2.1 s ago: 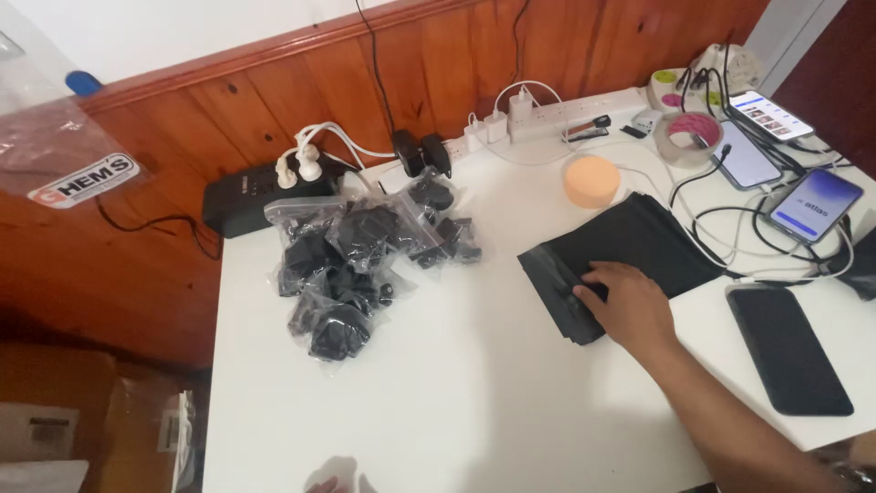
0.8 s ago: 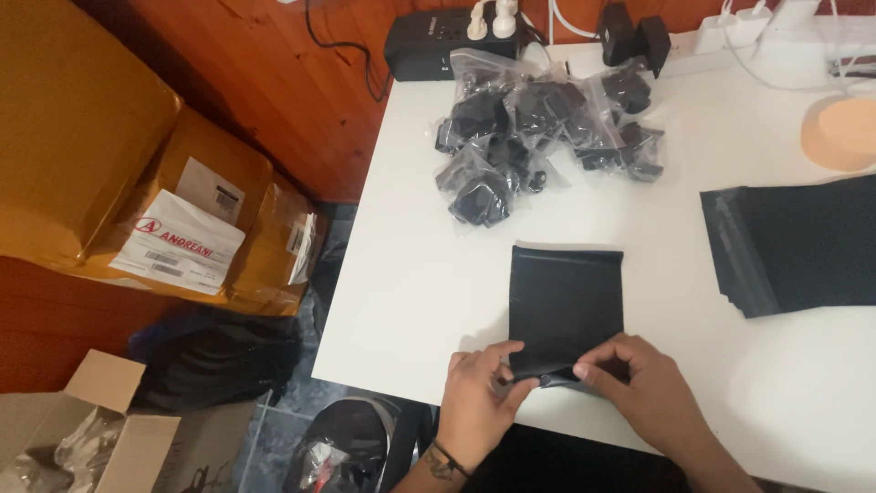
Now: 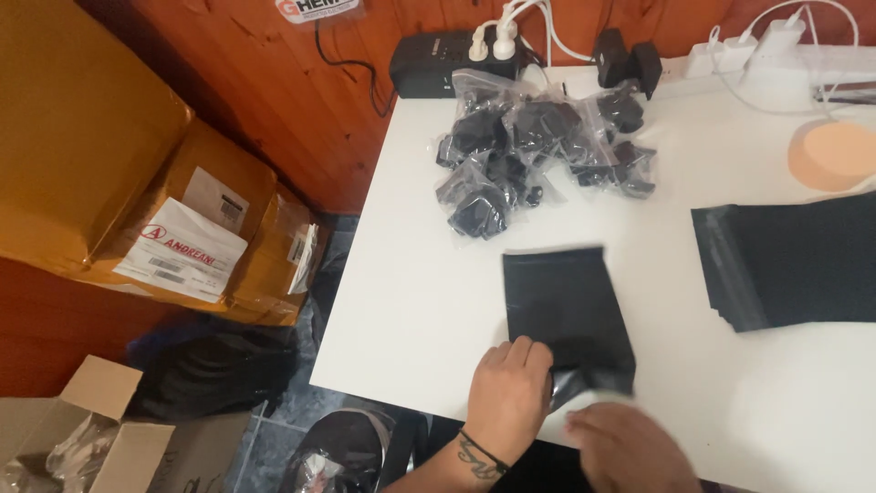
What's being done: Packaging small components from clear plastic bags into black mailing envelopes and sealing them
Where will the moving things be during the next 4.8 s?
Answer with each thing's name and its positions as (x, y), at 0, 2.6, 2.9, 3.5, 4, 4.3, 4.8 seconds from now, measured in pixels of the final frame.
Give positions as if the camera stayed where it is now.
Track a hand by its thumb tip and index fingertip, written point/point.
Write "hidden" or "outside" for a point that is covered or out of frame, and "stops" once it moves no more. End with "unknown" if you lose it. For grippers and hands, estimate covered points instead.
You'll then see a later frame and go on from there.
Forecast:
black mailing envelope: (567, 326) (520, 337) (518, 334) (502, 308) (465, 311) (457, 304) (455, 319)
clear bag of black components: (475, 208) (475, 208) (475, 208) (475, 208) (475, 208) (474, 206) (494, 229)
left hand: (541, 372)/(539, 375) (449, 282)/(445, 307) (446, 273)/(436, 291) (557, 376)/(535, 316) (537, 368)/(498, 314) (515, 365)/(498, 318) (516, 359)/(483, 309)

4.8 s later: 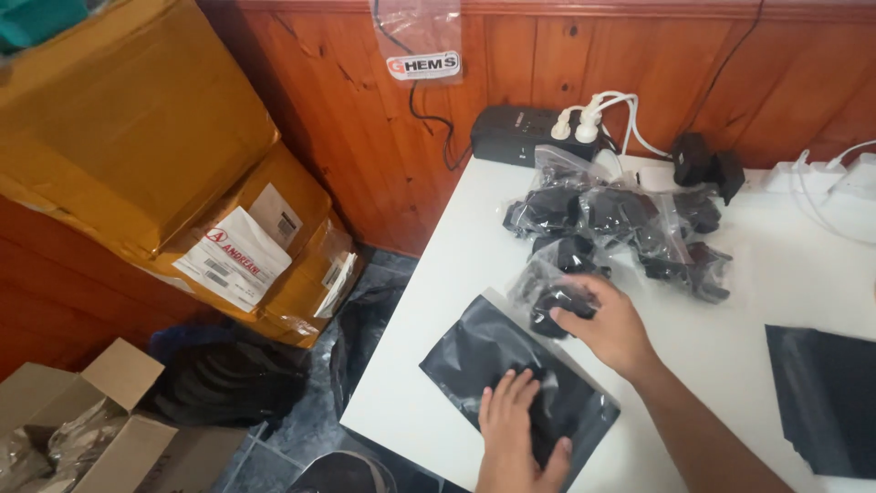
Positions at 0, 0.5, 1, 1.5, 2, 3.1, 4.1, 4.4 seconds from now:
black mailing envelope: (513, 386) (563, 478) stops
clear bag of black components: (554, 299) (550, 349) (571, 362) (581, 363) (584, 373) (582, 386) (594, 404) (607, 397)
left hand: (568, 442)/(538, 380) (507, 360)/(555, 324) (517, 387)/(550, 307) (525, 367)/(541, 313) (599, 418)/(572, 355) (592, 444)/(572, 375) (505, 410)/(535, 358) (539, 428)/(555, 409)
right hand: (555, 311)/(556, 281) (580, 420)/(575, 404) (626, 365)/(608, 334) (636, 366)/(636, 341) (637, 389)/(612, 330) (628, 380)/(628, 333) (655, 366)/(632, 324) (666, 367)/(655, 353)

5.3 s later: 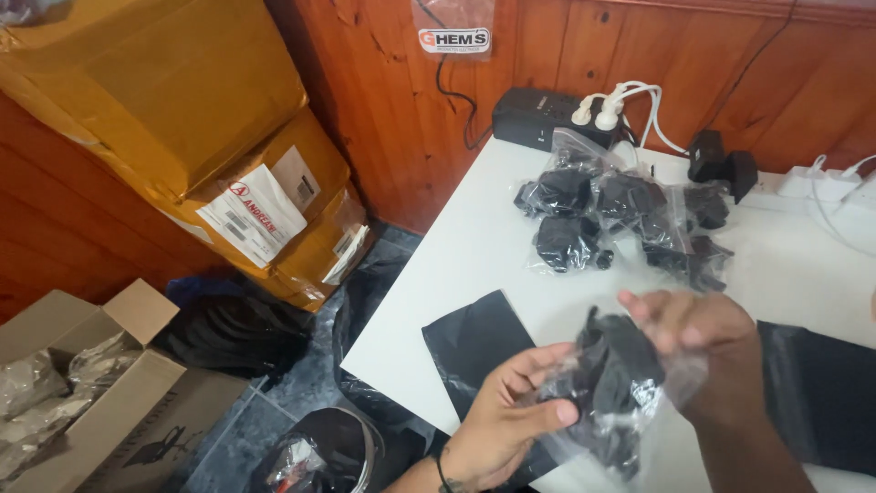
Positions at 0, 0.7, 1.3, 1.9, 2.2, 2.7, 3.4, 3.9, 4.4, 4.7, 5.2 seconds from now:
clear bag of black components: (613, 390) (574, 331) (543, 352) (543, 391) (548, 409) (553, 410) (551, 352) (545, 340) (547, 336) (559, 350) (560, 373)
left hand: (568, 407)/(569, 350) (558, 394)/(521, 321) (564, 385)/(535, 322) (542, 394)/(541, 368) (521, 448)/(534, 429) (510, 416)/(523, 406) (516, 361)/(528, 321) (512, 352)/(521, 317) (526, 364)/(514, 307) (538, 370)/(532, 333) (553, 406)/(538, 359)
right hand: (668, 345)/(665, 335) (594, 350)/(584, 308) (577, 372)/(571, 346) (574, 389)/(559, 339) (577, 404)/(565, 337) (583, 398)/(584, 353) (608, 355)/(630, 313) (604, 331)/(572, 312) (622, 323)/(603, 303) (627, 316)/(605, 304) (625, 320)/(596, 320)

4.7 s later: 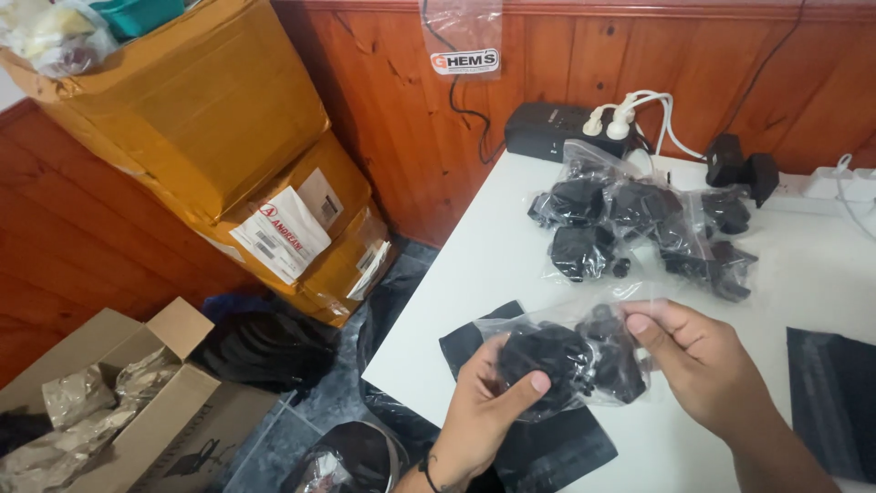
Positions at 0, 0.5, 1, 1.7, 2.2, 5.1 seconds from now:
clear bag of black components: (568, 356) (568, 379) (519, 402) (696, 371) (656, 415) outside
left hand: (545, 375)/(540, 340) (560, 410)/(544, 364) (489, 402)/(497, 360) (533, 410)/(524, 368) (658, 399)/(655, 367) unknown
right hand: (637, 322)/(615, 311) (634, 325)/(606, 326) (587, 381)/(579, 383) (763, 385)/(750, 384) (704, 384)/(691, 386) outside

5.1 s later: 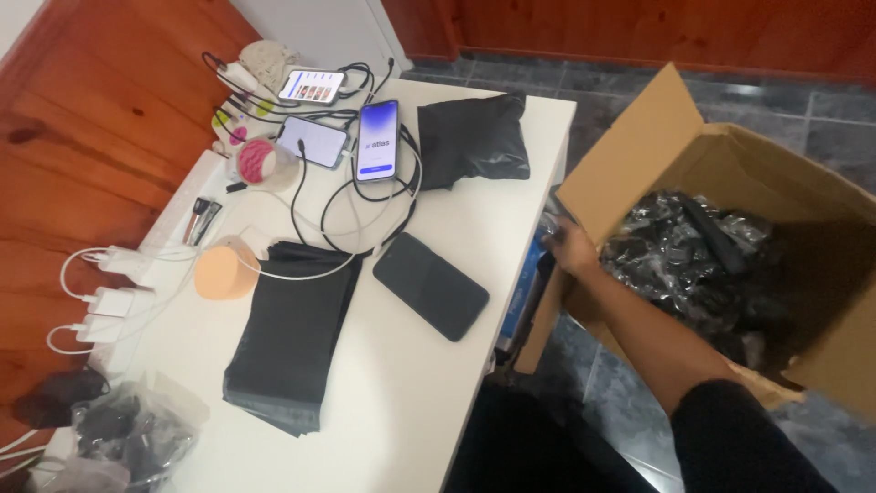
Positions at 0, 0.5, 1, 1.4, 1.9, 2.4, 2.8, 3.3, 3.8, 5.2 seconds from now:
clear zip bag of black components: (162, 442) (162, 442) (162, 442) (162, 442) (167, 436) outside outside outside outside outside
right hand: (544, 237)/(552, 216) (588, 250)/(593, 242) unknown

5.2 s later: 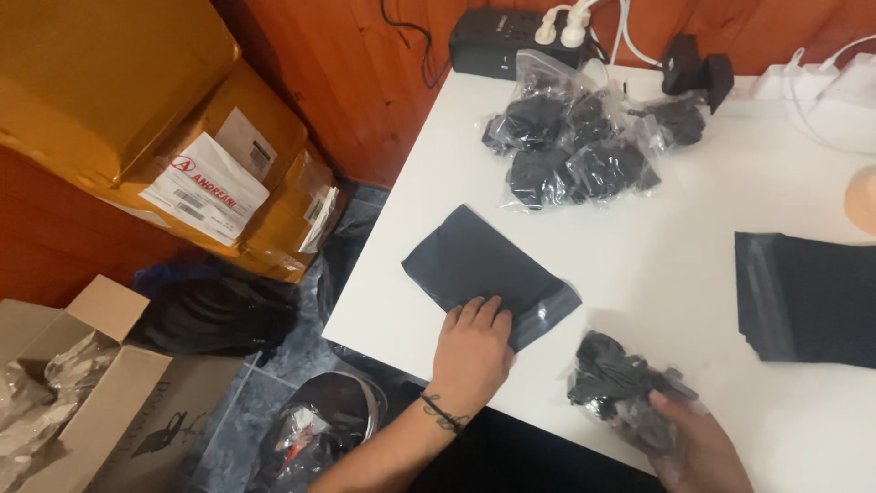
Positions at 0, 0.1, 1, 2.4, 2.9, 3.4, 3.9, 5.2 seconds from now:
black mailing envelope: (490, 279) (488, 276) (501, 276) (501, 276) (501, 276) (499, 278) (491, 271) (513, 270)
clear zip bag of black components: (623, 390) (618, 388) (582, 398) (593, 429) (593, 434) (680, 373) (618, 379) (569, 378)
left hand: (502, 344)/(507, 316) (512, 347)/(517, 313) (543, 392)/(567, 343) (523, 381)/(555, 370) (534, 381)/(554, 380) (533, 343)/(518, 312) (504, 318)/(501, 319) (490, 328)/(499, 325)
right hand: (653, 393)/(641, 369) (648, 396)/(640, 369) (602, 415)/(605, 381) (677, 481)/(633, 415) (675, 460)/(622, 414) (692, 388)/(682, 365) (630, 386)/(628, 365) (583, 377)/(579, 371)

